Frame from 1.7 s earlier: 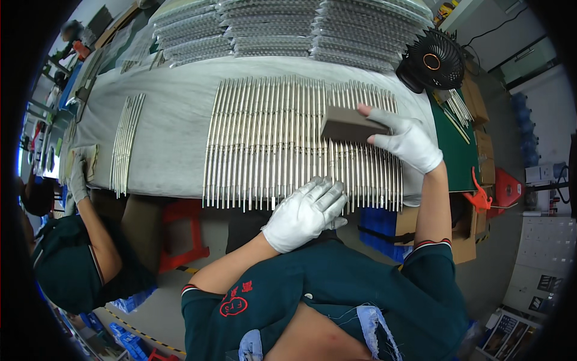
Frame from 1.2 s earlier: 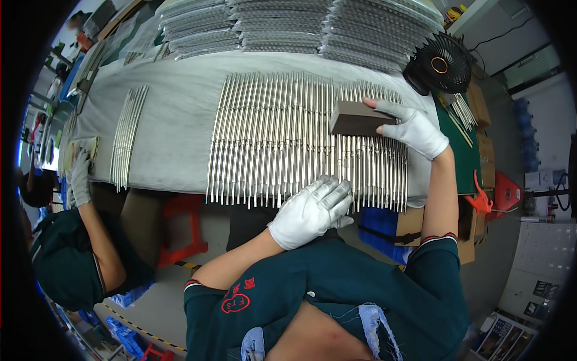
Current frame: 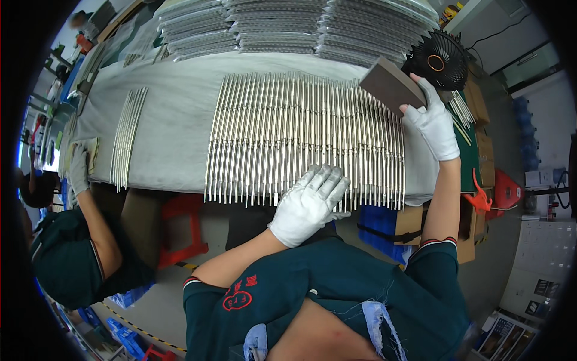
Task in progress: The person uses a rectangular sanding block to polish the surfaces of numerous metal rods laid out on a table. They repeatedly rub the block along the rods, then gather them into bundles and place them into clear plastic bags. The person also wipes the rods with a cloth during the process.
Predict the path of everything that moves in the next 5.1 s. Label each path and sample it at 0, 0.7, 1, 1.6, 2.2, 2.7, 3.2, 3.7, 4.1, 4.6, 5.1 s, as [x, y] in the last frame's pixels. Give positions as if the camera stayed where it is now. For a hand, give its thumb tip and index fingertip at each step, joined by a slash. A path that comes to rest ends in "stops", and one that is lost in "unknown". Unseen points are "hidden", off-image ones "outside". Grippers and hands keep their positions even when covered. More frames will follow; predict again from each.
brown sanding block: [391, 86] [317, 53] [311, 56] [316, 55] [316, 57] [295, 74] [299, 76] [279, 96] [324, 58] [323, 54] [275, 85]
large row of metal rods: [305, 140] [295, 138] [292, 135] [292, 138] [293, 137] [293, 140] [290, 138] [287, 139] [295, 139] [296, 138] [290, 140]
left hand: [343, 214]/[345, 178] [326, 218]/[331, 191] [268, 200]/[259, 173] [228, 190]/[217, 169] [273, 212]/[261, 166] [269, 202]/[271, 168] [277, 214]/[274, 183] [286, 217]/[278, 183] [283, 218]/[274, 183] [253, 208]/[240, 167] [243, 209]/[239, 180]
right hand: [402, 108]/[412, 80] [340, 61]/[338, 44] [338, 67]/[329, 46] [336, 59]/[332, 45] [333, 61]/[333, 44] [311, 88]/[304, 61] [314, 95]/[308, 60] [302, 105]/[282, 81] [342, 77]/[336, 42] [336, 71]/[338, 39] [293, 104]/[282, 68]

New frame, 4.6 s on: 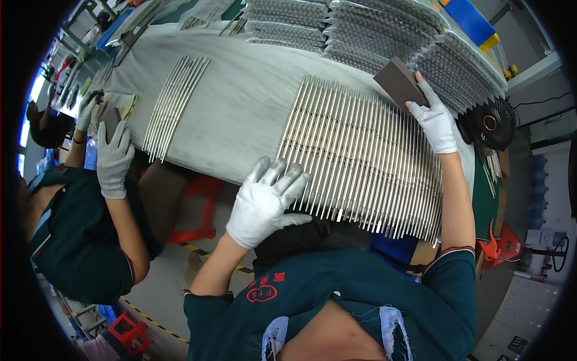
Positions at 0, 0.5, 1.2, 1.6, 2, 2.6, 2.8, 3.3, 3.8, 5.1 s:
brown sanding block: [400, 85] [355, 103] [325, 120] [315, 114] [315, 112] [320, 118] [349, 123] [388, 82] stops
left hand: [307, 217]/[306, 175] [296, 216]/[303, 188] [309, 227]/[310, 198] [322, 227]/[314, 198] [324, 228]/[314, 197] [327, 229]/[320, 197] [322, 229]/[315, 197] [301, 242]/[307, 183] [296, 219]/[304, 167] [350, 232]/[368, 178]
right hand: [408, 104]/[416, 75] [368, 126]/[367, 89] [351, 136]/[334, 100] [345, 127]/[324, 96] [346, 125]/[329, 92] [348, 131]/[329, 100] [378, 133]/[361, 103] [407, 96]/[399, 71] [415, 99]/[411, 77] [368, 241]/[378, 195]

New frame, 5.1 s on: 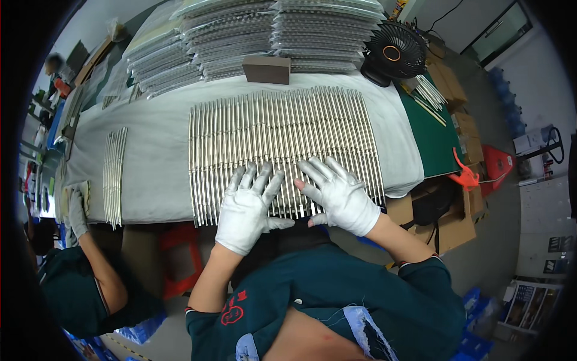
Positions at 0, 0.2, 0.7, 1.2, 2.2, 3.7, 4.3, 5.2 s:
large row of metal rods: [284, 153] [284, 152] [291, 154] [292, 154] [287, 155] [284, 158] [277, 158] [270, 157]
left hand: [289, 225]/[279, 169] [288, 226]/[281, 170] [172, 174]/[183, 141] [150, 170]/[172, 142] [152, 169]/[175, 143] [151, 170]/[180, 141] [153, 168]/[182, 140] [154, 167]/[186, 140]
right hand: [312, 227]/[299, 180] [333, 218]/[334, 162] [392, 199]/[400, 155] [379, 208]/[381, 163] unknown

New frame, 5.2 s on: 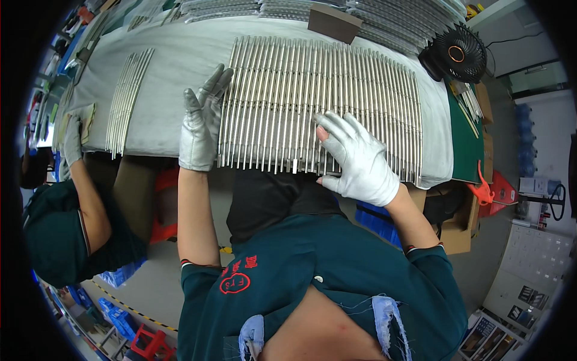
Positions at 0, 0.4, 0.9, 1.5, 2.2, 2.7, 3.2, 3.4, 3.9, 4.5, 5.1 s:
large row of metal rods: [321, 108] [321, 106] [322, 105] [323, 103] [324, 101] [324, 101] [327, 101] [327, 101] [338, 94] stops
small bundle of metal rods: hidden hidden hidden hidden hidden hidden [232, 102] [232, 102] [231, 93] [181, 39] [192, 64]
left hand: [181, 89]/[222, 69] [183, 87]/[225, 68] [176, 90]/[226, 68] [177, 89]/[228, 67] [176, 90]/[232, 65] [179, 89]/[233, 67] [176, 131]/[214, 138] [217, 148]/[242, 171] [214, 120]/[252, 152] [158, 18]/outside [177, 67]/[193, 36]
right hand: [324, 179]/[319, 129] [312, 175]/[303, 127] [307, 167]/[296, 126] [286, 172]/[270, 129] [272, 162]/[253, 123] [265, 156]/[245, 120] [259, 153]/[243, 117] [257, 150]/[244, 119] [245, 118]/[212, 101] [152, 32]/[157, 33] [249, 7]/[224, 50]

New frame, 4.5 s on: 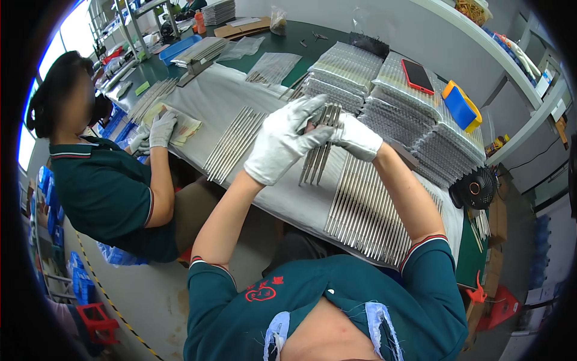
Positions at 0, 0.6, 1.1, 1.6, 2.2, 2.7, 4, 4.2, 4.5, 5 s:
small bundle of metal rods: [320, 143] [320, 162] [335, 144] [323, 173] [320, 165] [303, 178] [268, 78] [258, 78] [263, 78] [263, 78]
left hand: [330, 133]/[322, 103] [326, 168]/[339, 154] [313, 208]/[324, 167] [330, 175]/[353, 164] [325, 156]/[325, 130] [302, 205]/[324, 209] [273, 74]/[270, 80] [266, 66]/[264, 69] [255, 74]/[252, 76] [316, 156]/[320, 142]
right hand: [315, 133]/[306, 127] [371, 152]/[341, 163] [320, 152]/[311, 156] [302, 189]/[300, 188] [307, 170]/[301, 163] [314, 137]/[306, 149] [303, 175]/[300, 167] [302, 176]/[297, 168] [300, 173]/[295, 167] [398, 167]/[406, 154]

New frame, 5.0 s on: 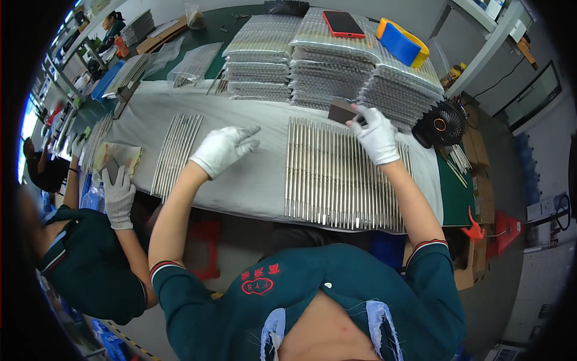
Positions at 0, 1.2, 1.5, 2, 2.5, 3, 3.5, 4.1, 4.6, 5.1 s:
large row of metal rods: [345, 174] [345, 182] [342, 183] stops
left hand: [253, 143]/[254, 127] [325, 134]/[322, 122] [326, 137]/[322, 122] [324, 147]/[319, 130] [313, 178]/[312, 151] [380, 254]/[395, 224] [393, 251]/[410, 229] [406, 250]/[420, 233] [397, 237]/[409, 211] [293, 178]/[284, 165]
right hand: [347, 126]/[352, 109] [339, 152]/[341, 135] [327, 142]/[333, 126] [342, 141]/[349, 127] [365, 182]/[364, 156] [364, 138]/[361, 132] [382, 138]/[380, 134] [393, 143]/[392, 140] [393, 151]/[391, 145] [347, 184]/[346, 159]

